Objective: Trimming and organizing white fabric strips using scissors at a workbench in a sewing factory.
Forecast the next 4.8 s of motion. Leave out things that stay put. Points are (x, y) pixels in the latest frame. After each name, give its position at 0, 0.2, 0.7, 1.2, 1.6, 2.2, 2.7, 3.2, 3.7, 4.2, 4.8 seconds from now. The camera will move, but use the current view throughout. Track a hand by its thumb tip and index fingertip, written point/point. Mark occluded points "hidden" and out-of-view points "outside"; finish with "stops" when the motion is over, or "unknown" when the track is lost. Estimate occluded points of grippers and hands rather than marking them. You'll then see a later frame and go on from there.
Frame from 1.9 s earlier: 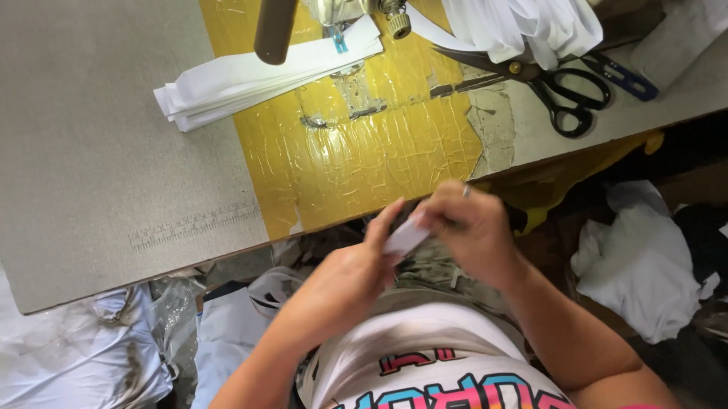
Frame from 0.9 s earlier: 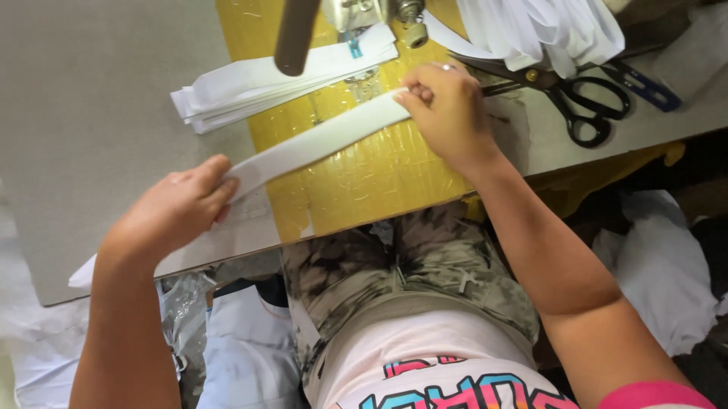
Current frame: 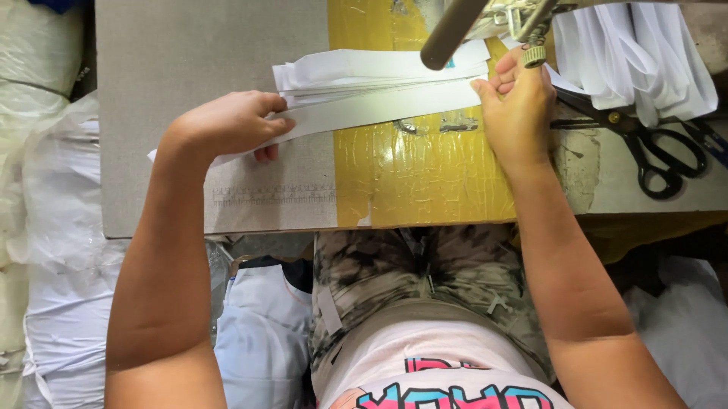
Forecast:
black tailor scissors: (631, 127) (631, 127) (631, 127) (642, 209) (475, 305) (431, 282) (434, 276) (604, 158) (613, 144) stops
white fabric strip: (358, 111) (362, 109) (383, 123) (425, 159) (445, 152) (442, 152) (440, 138) stops
white fabric strip: hidden hidden hidden hidden hidden hidden hidden (368, 277) (452, 241) (501, 189) (437, 150)
left hand: (287, 124)/(293, 128) (280, 119)/(290, 132) (291, 145)/(278, 164) (341, 222)/(341, 238) (362, 219)/(356, 236) (362, 221)/(358, 248) (363, 223)/(361, 245) (379, 235)/(402, 219) (434, 271)/(428, 160) (426, 272)/(443, 269) (375, 220)/(383, 190)
right hand: (477, 85)/(495, 77) (477, 84)/(493, 81) (536, 104)/(553, 100) (664, 266)/(674, 233) (516, 355)/(503, 347) (455, 330)/(468, 318) (438, 320)/(476, 321) (647, 216)/(662, 191) (503, 222)/(495, 192) (573, 109)/(579, 115) (505, 71)/(523, 80)

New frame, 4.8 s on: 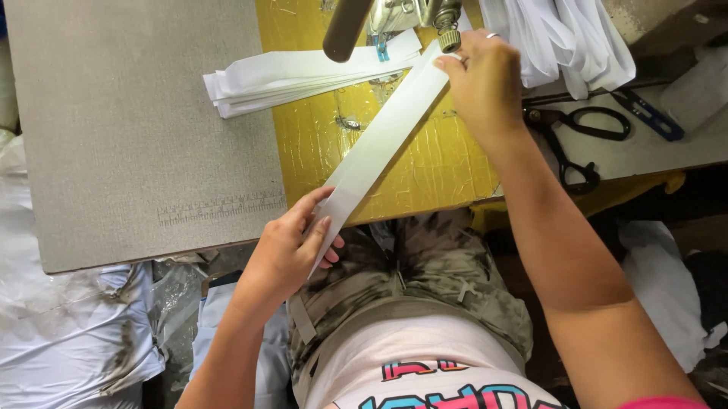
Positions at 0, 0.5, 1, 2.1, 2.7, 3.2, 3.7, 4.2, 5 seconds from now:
black tailor scissors: (552, 120) (552, 120) (552, 120) (513, 250) (408, 273) (395, 266) (496, 255) (565, 113) (579, 118)
white fabric strip: (378, 125) (378, 125) (365, 135) (370, 131) (373, 130) (368, 128) (374, 132) (399, 113) (373, 147)
white fabric strip: (383, 145) (381, 144) (387, 141) (392, 138) (391, 134) (390, 130) (398, 131) (423, 110) (377, 143)
left hand: (326, 222)/(333, 191) (327, 221)/(314, 198) (325, 220)/(333, 212) (311, 223)/(335, 210) (313, 226)/(335, 207) (314, 225)/(334, 205) (322, 287)/(345, 249) (394, 175)/(366, 114) (336, 176)/(340, 158)
right hand: (440, 61)/(457, 68) (436, 65)/(480, 29) (443, 68)/(447, 54) (539, 300)/(526, 296) (455, 306)/(441, 311) (433, 302)/(427, 305) (534, 296)/(530, 292) (600, 166)/(608, 120) (393, 141)/(413, 125)

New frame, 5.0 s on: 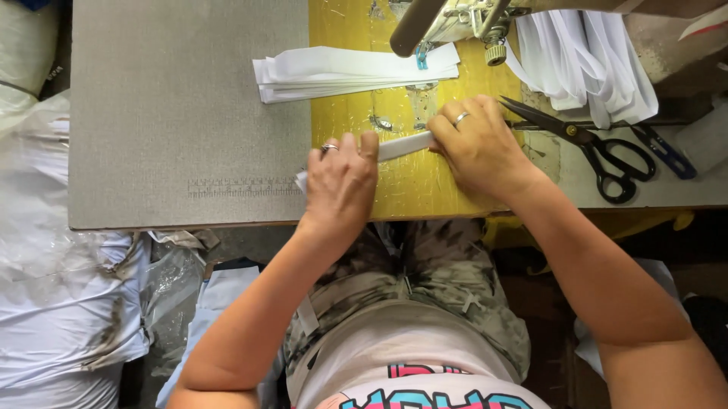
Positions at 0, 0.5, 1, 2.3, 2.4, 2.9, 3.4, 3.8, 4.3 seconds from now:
white fabric strip: (400, 148) (363, 127) (376, 84) (377, 92) stops
white fabric strip: (404, 144) (363, 124) (368, 118) stops
bunch of long white fabric strips: hidden hidden hidden (563, 130) (556, 121) (554, 146) (592, 162) (710, 138) (692, 145)
left hand: (360, 172)/(367, 155) (319, 141)/(311, 123) (297, 102)/(288, 88) (557, 168)/(551, 170) (564, 164)/(550, 166) (558, 189)/(555, 177) (562, 207)/(560, 206) (619, 202)/(633, 194) (643, 190)/(667, 165)
right hand: (421, 144)/(441, 132) (413, 116)/(408, 110) (549, 89)/(568, 75) (535, 253)/(557, 232) (512, 265)/(530, 240) (470, 257)/(470, 242) (651, 190)/(716, 152) outside (689, 178)/(725, 117)

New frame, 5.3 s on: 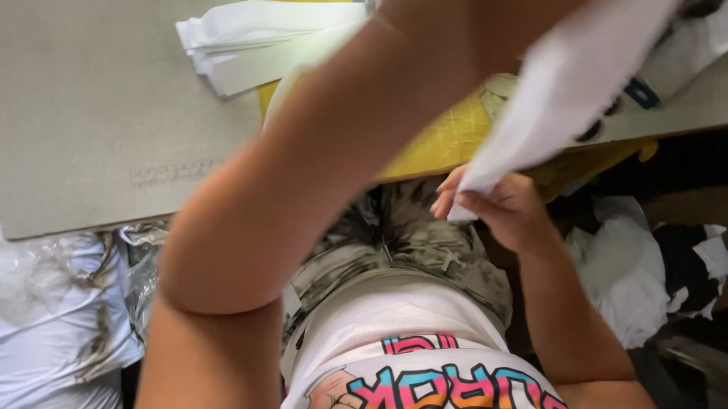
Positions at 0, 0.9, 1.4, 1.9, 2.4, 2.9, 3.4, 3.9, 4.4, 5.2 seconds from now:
bunch of long white fabric strips: (557, 102) (395, 85) (216, 91) (165, 123) (156, 169) (157, 156) (163, 115) (185, 101) (189, 98) (209, 153)
left hand: (530, 185)/(537, 138) (155, 207)/(115, 169) (300, 155)/(350, 166) (318, 221)/(387, 220) (346, 243)/(411, 228) (347, 229)/(407, 219) (266, 156)/(340, 162) (301, 156)/(335, 153) (319, 146)/(355, 144) (143, 105)/(198, 84)
right hand: (454, 196)/(438, 189) (491, 220)/(477, 216) (414, 239)/(447, 212) (416, 230)/(437, 220) (423, 231)/(440, 224) (421, 226)/(413, 222) (414, 230)/(423, 217) (409, 233)/(409, 210) (406, 230)/(420, 215) (404, 229)/(408, 231)

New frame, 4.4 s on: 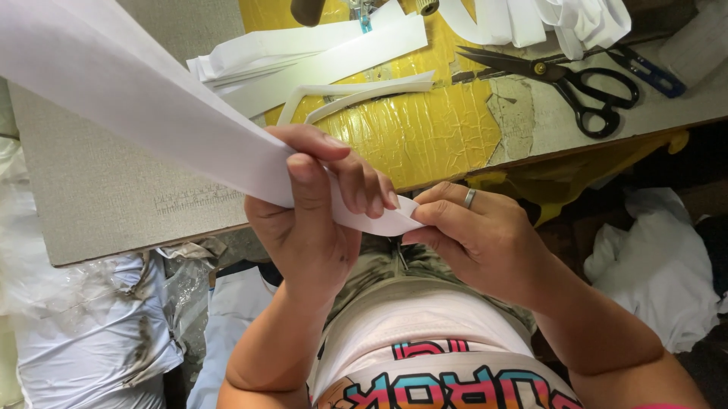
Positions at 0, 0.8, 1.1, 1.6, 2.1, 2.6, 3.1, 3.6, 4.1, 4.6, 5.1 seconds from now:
bunch of long white fabric strips: (182, 125) (205, 175) (222, 107) (193, 102) (220, 75) (433, 93) (420, 101) (423, 108) (426, 113) (432, 122) (337, 88)
long white fabric strip: (458, 20) (458, 20) (458, 20) (458, 20) outside (533, 72) (482, 91) (483, 96) (476, 110) (480, 118) (439, 105)
left hand: (300, 163)/(338, 157) (131, 139)/(178, 116) (354, 174)/(379, 137) (276, 134)/(317, 149) (334, 157)/(366, 174) (477, 157)/(469, 141) (458, 161)/(453, 153) (456, 176)/(450, 155) (459, 184)/(456, 174) (466, 199)/(458, 191) (439, 160)/(437, 174)
right hand: (407, 235)/(419, 220) (407, 234)/(411, 236) (395, 216)/(401, 210) (443, 145)/(444, 145) (517, 41)/(501, 36) (507, 152)/(507, 158) (479, 173)/(476, 171) (480, 169)/(487, 168) (486, 178)/(492, 178) (486, 172)/(482, 165) (425, 251)/(423, 253)

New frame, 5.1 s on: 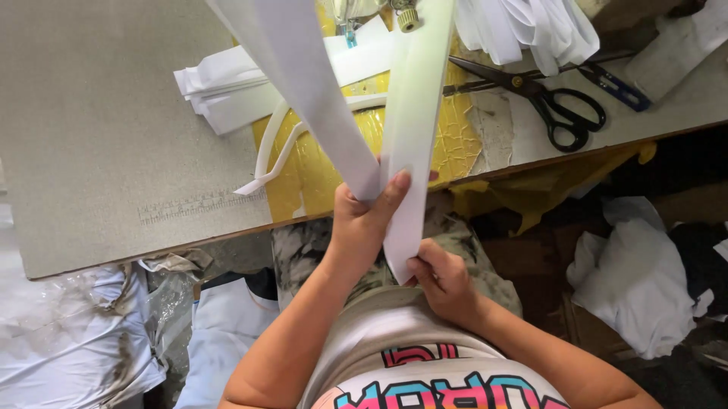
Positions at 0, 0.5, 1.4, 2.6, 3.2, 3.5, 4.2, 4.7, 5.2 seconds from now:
bunch of long white fabric strips: (318, 102) (250, 133) (314, 113) (513, 135) (526, 134) (525, 131) (430, 190) (436, 192) (437, 205)
long white fabric strip: (412, 119) (347, 108) hidden hidden hidden hidden hidden hidden hidden
left hand: (417, 171)/(416, 185) (388, 221)/(405, 191) (412, 212)/(412, 243) (424, 249)/(428, 237) (415, 236)/(421, 240) (362, 263)/(394, 253) (427, 212)/(398, 113) (433, 217)/(451, 190) (432, 212)/(436, 242)
right hand: (409, 260)/(407, 262) (398, 257)/(395, 258) (405, 191)/(408, 175) (656, 48)/(646, 39) (664, 34)/outside (703, 30)/outside (454, 195)/(464, 168) (463, 179)/(457, 154) (531, 131)/(517, 109)

